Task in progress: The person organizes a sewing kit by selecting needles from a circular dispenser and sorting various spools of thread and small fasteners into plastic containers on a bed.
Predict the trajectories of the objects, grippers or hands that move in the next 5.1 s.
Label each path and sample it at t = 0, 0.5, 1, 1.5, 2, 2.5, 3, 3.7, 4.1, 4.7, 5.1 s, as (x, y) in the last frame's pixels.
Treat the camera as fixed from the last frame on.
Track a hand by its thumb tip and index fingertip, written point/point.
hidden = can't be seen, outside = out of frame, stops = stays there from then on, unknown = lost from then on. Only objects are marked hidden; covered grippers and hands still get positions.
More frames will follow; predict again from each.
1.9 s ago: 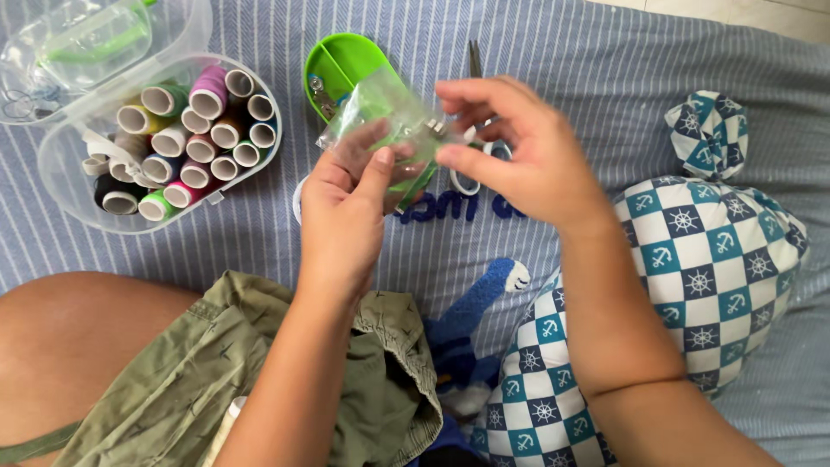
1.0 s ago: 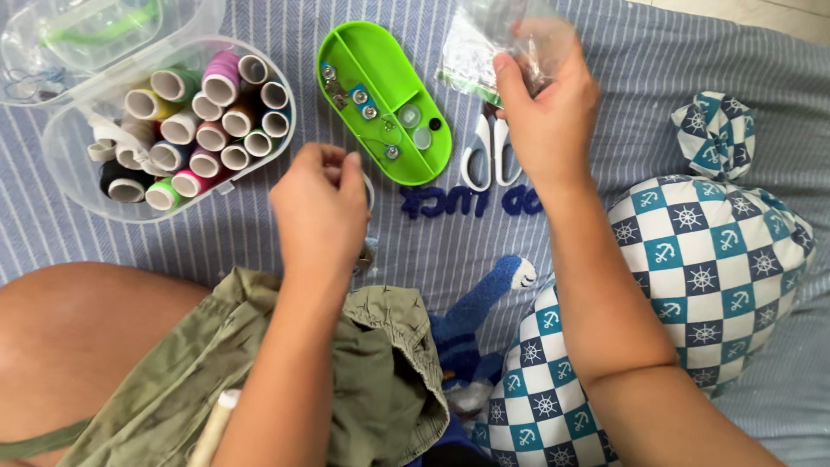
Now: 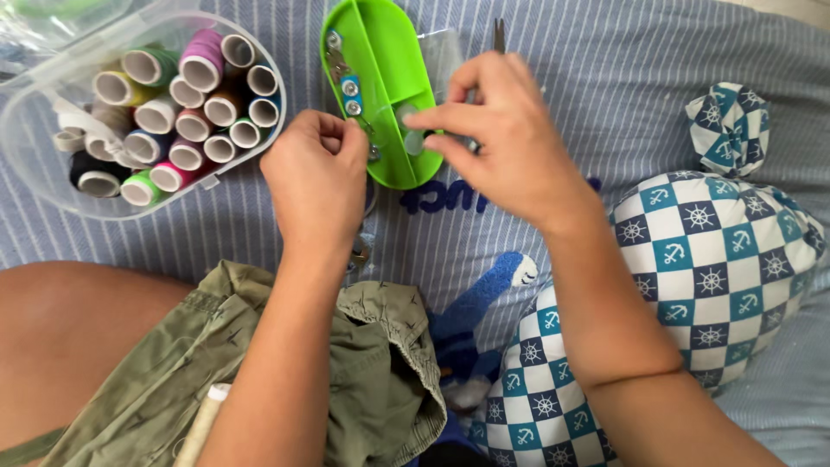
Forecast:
sewing needle with thread: hidden hidden hidden (398, 130) (394, 129) (395, 130) (429, 141) (446, 146) (467, 109) (440, 130) (436, 133)
left hand: (353, 123)/(345, 135) (341, 118)/(335, 135) (345, 113)/(341, 132) (349, 117)/(347, 137) (345, 117)/(345, 137) (343, 121)/(341, 138) (419, 140)/(423, 110) (395, 91)/(385, 85) (344, 59)/(342, 50) (428, 113)/(420, 103) (350, 49)/(335, 56)
right hand: (429, 142)/(425, 114) (426, 149)/(419, 126) (449, 148)/(446, 138) (404, 158)/(412, 137) (404, 153)/(412, 143) (401, 151)/(409, 154) (436, 155)/(446, 156) (458, 156)/(437, 134) (483, 125)/(463, 118) (460, 146)/(443, 132) (448, 144)/(432, 134)

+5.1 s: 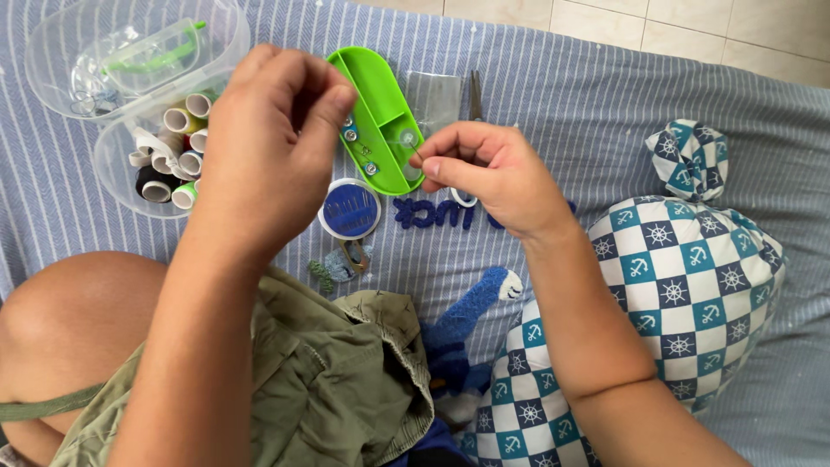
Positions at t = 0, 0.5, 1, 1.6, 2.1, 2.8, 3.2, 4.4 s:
beige thread spool: (216, 412) (216, 412) (216, 412) (216, 412) (216, 412) (216, 412) (216, 412) outside
sewing needle with thread: (420, 156) (433, 134) (447, 113) (441, 121) (428, 129) (425, 133) hidden hidden
left hand: (342, 89)/(331, 95) (318, 42)/(315, 23) (298, 27)/(302, 14) (347, 68)/(342, 56) (409, 118)/(404, 108) outside outside outside
right hand: (430, 164)/(417, 156) (443, 138)/(434, 133) (459, 122)/(449, 117) (450, 126)/(439, 119) (430, 133)/(416, 123) (434, 142)/(422, 135) (424, 163)/(415, 158) outside/(270, 456)

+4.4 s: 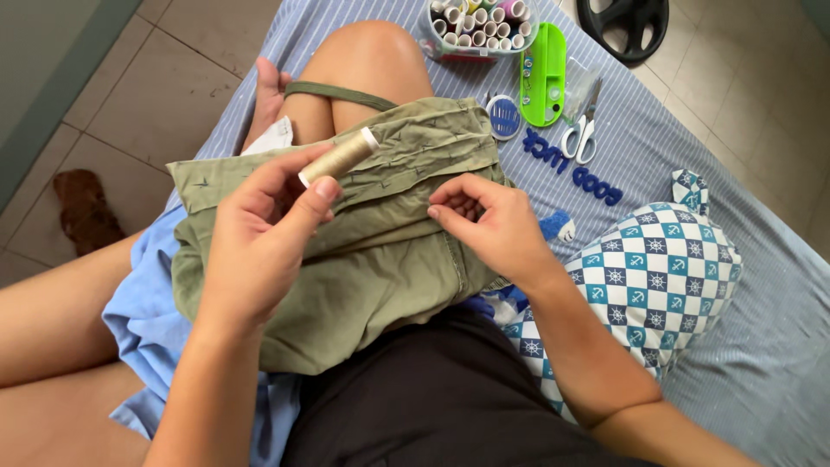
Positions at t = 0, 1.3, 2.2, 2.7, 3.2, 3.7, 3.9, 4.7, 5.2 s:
beige thread spool: (338, 157) outside hidden hidden hidden hidden hidden hidden hidden
left hand: (329, 186)/(333, 150) outside (281, 42)/(300, 56) (180, 131)/(206, 127) (229, 161)/(256, 165) (213, 185)/(235, 192) (301, 161)/(297, 155) (356, 149)/(365, 136) (422, 156)/(417, 139)
right hand: (433, 213)/(435, 201) (598, 71)/(577, 77) (561, 45)/(543, 44) (407, 156)/(406, 127) (402, 130)/(388, 130) (564, 125)/(557, 122) (541, 159)/(546, 127) (456, 147)/(442, 150) (462, 150)/(449, 152)

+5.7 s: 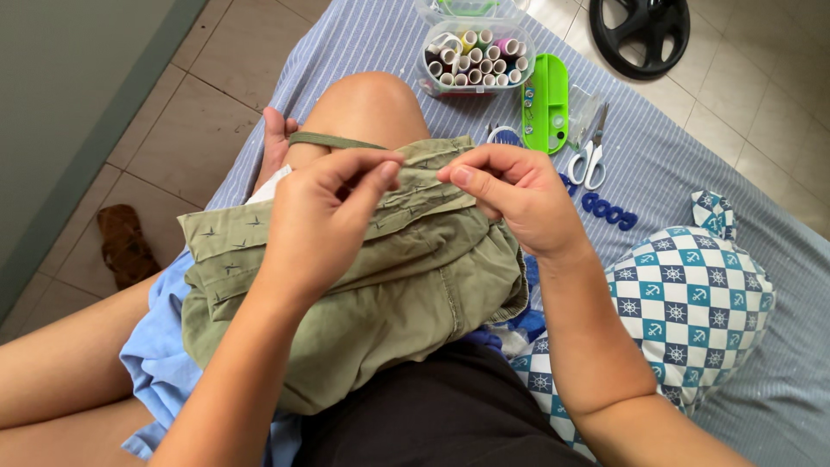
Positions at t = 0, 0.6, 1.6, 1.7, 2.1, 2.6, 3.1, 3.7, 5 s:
sewing needle with thread: (421, 167) hidden (285, 244) (281, 246) (283, 252) (280, 254) hidden hidden hidden
left hand: (388, 171)/(396, 163) (432, 232)/(413, 241) (289, 271)/(295, 239) (287, 275)/(290, 241) (289, 276)/(277, 247) (283, 271)/(262, 247) (273, 273)/(253, 252) (283, 266)/(259, 244) (265, 220)/(278, 222)
right hand: (461, 173)/(449, 175) (459, 177)/(446, 168) (337, 234)/(326, 215) (350, 233)/(343, 215) (307, 262)/(299, 250) (289, 262)/(280, 249) (289, 263)/(279, 249) (290, 261)/(279, 246) (302, 218)/(289, 202)

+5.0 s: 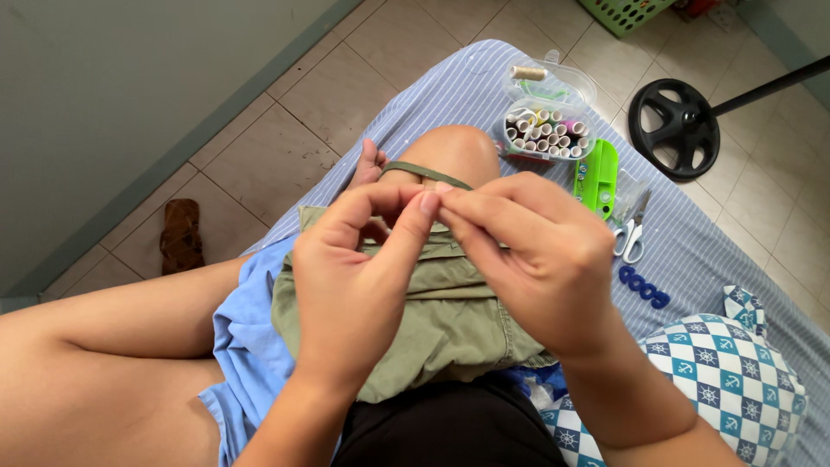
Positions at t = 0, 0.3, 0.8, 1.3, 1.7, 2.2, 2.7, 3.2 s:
sewing needle with thread: hidden (413, 189) (429, 192) (409, 184) (403, 187) (408, 186) (409, 187) (417, 191)
left hand: (428, 200)/(432, 205) (418, 197)/(424, 204) (429, 208)/(437, 209) (410, 202)/(419, 198) (401, 205)/(412, 198) (406, 205)/(416, 198) (409, 204)/(416, 197) (412, 212)/(423, 204)
right hand: (452, 206)/(454, 189) (444, 221)/(445, 200) (448, 209)/(451, 192) (516, 198)/(518, 155) (562, 188)/(579, 199) (519, 196)/(553, 199) (571, 154)/(505, 143) (465, 222)/(455, 185)

